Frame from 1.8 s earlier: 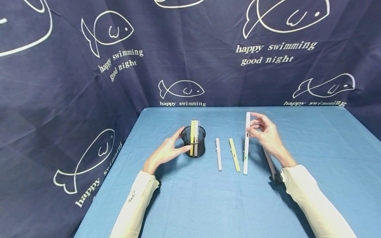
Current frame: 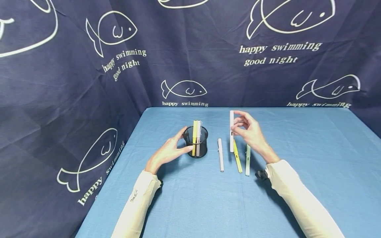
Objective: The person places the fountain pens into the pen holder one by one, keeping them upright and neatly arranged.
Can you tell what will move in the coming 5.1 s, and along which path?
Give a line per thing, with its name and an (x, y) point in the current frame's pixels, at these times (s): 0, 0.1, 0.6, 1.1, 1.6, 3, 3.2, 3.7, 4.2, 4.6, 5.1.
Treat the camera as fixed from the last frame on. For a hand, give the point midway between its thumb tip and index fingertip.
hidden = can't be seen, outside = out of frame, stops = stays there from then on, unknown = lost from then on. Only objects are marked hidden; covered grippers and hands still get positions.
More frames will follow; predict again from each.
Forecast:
pale lavender fountain pen: (232, 131) (231, 131) (224, 130) (220, 129) (215, 127) (207, 120) (206, 119) (206, 118) (205, 118) (205, 120) (204, 122)
right hand: (236, 119) (235, 119) (229, 118) (224, 118) (220, 115) (213, 108) (212, 108) (212, 107) (212, 107) (211, 108) (210, 111)

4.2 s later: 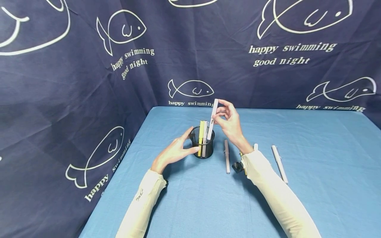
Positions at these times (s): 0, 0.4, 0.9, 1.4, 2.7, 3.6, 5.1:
pale lavender fountain pen: (213, 119) (212, 120) (211, 123) (206, 138) stops
right hand: (220, 108) (219, 109) (218, 112) (225, 114) (248, 116) (258, 119) (275, 125)

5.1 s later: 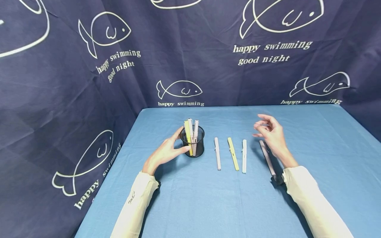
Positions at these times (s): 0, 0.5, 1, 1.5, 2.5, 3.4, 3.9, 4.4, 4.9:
right hand: (260, 120) (264, 123) (267, 124) (269, 125) (276, 130) (273, 136) (272, 137) (270, 139) (270, 140)

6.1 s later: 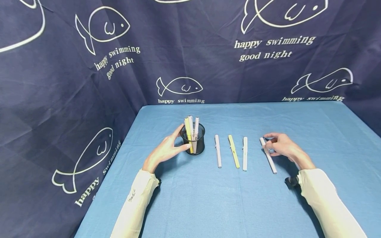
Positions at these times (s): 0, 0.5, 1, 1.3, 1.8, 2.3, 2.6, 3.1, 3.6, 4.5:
pale pinkish-white fountain pen: (268, 155) (268, 155) (268, 155) (268, 154) (266, 150) (264, 145) (264, 141) (263, 137) (261, 135) (253, 134)
right hand: (269, 142) (268, 143) (270, 143) (270, 142) (269, 136) (268, 132) (269, 129) (268, 124) (266, 123) (258, 120)

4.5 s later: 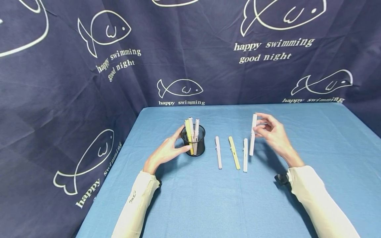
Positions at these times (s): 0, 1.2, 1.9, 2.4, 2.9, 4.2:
pale pinkish-white fountain pen: (253, 135) (240, 131) (233, 131) (228, 129) (223, 128) (213, 125)
right hand: (258, 121) (245, 118) (237, 118) (233, 116) (228, 115) (218, 112)

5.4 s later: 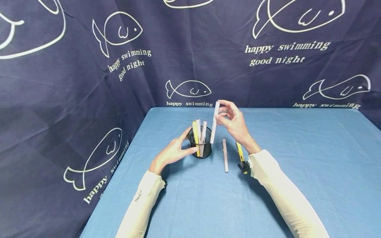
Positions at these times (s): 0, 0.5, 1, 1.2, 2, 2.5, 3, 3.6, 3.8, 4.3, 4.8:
pale pinkish-white fountain pen: (215, 122) (213, 121) (212, 120) (211, 121) (206, 131) (206, 139) stops
right hand: (221, 109) (220, 107) (219, 107) (219, 108) (217, 112) (223, 113) (230, 114) (239, 116) (241, 116) (245, 116) (249, 117)

